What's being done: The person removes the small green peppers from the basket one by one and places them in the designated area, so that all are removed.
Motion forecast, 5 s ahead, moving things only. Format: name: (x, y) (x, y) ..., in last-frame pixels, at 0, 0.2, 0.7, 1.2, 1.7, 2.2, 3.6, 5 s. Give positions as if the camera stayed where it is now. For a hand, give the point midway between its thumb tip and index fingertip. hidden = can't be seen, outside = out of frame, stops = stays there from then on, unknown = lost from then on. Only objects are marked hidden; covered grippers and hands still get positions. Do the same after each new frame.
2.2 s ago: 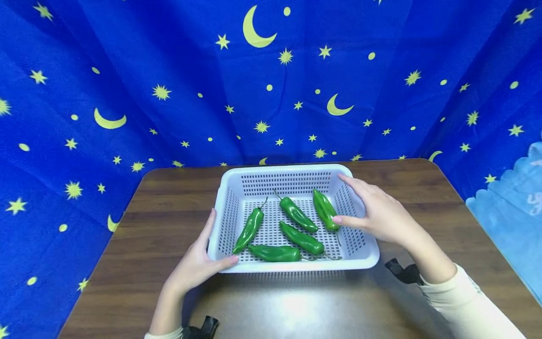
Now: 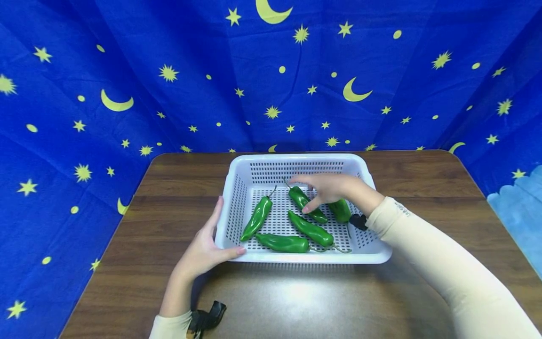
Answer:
small green pepper: (305, 202) (305, 202) (304, 204) (303, 205) (305, 198) (308, 186) (376, 158) (418, 185)
right hand: (293, 197) (293, 202) (293, 206) (291, 207) (292, 199) (295, 186) (363, 155) (407, 179)

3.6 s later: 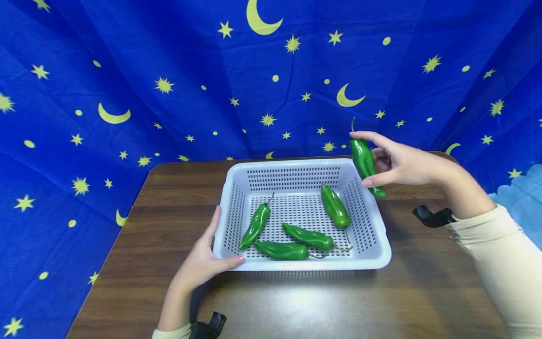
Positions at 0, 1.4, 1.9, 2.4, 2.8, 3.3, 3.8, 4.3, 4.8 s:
small green pepper: (365, 164) (411, 188) (410, 201) (407, 204) stops
right hand: (357, 160) (403, 181) (398, 194) (394, 197) (398, 192) (389, 168) (340, 148) (293, 158) (270, 173)

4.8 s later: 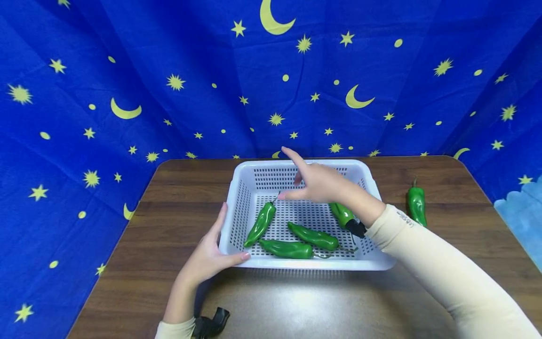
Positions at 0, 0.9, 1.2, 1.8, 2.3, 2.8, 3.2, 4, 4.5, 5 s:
small green pepper: (262, 223) (262, 223) (262, 223) (257, 223) (255, 220) (254, 218) (260, 206) (308, 181) (378, 176) (429, 189)
right hand: (278, 171) (256, 203) (254, 213) (250, 217) (246, 216) (245, 215) (251, 202) (297, 176) (358, 169) (410, 179)

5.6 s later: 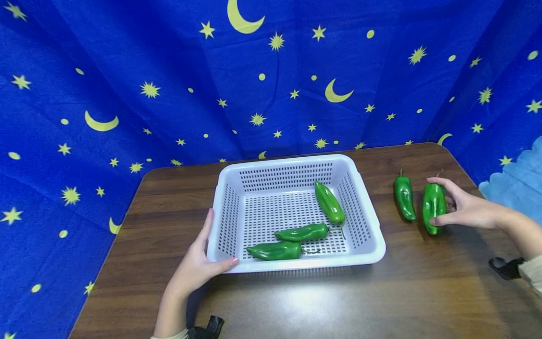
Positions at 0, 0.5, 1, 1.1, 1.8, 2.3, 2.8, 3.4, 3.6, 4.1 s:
small green pepper: (434, 206) (427, 213) (424, 214) (412, 214) stops
right hand: (427, 199) (423, 207) (425, 203) (425, 197) (363, 170) (333, 180) (307, 195) (297, 221) (296, 230) (296, 233)

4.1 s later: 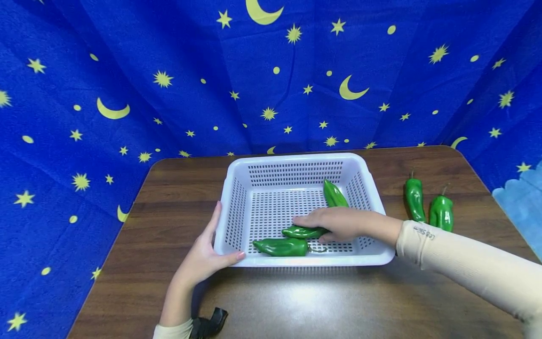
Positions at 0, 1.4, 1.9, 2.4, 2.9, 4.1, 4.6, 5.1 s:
small green pepper: (307, 232) (364, 176) (411, 185) (414, 214) (413, 231) stops
right hand: (303, 231) (360, 177) (405, 185) (410, 213) (403, 230) (407, 202) (368, 175) (316, 185)

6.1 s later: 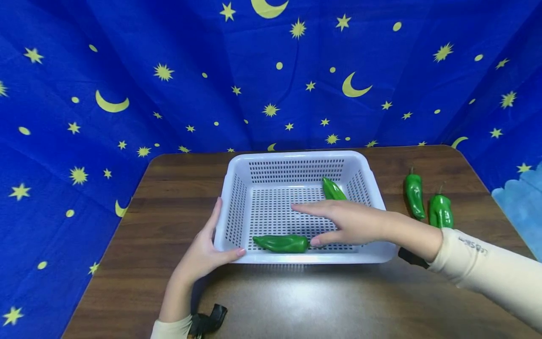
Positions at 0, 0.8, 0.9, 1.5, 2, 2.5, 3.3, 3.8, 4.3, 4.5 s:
small green pepper: (283, 244) (283, 244) (283, 244) (279, 244) (282, 233) (298, 207) (405, 177) (392, 188) (390, 197) (390, 198)
right hand: (299, 224) (292, 240) (291, 241) (286, 246) (287, 236) (306, 213) (407, 184) (395, 193) (387, 199) (387, 200)

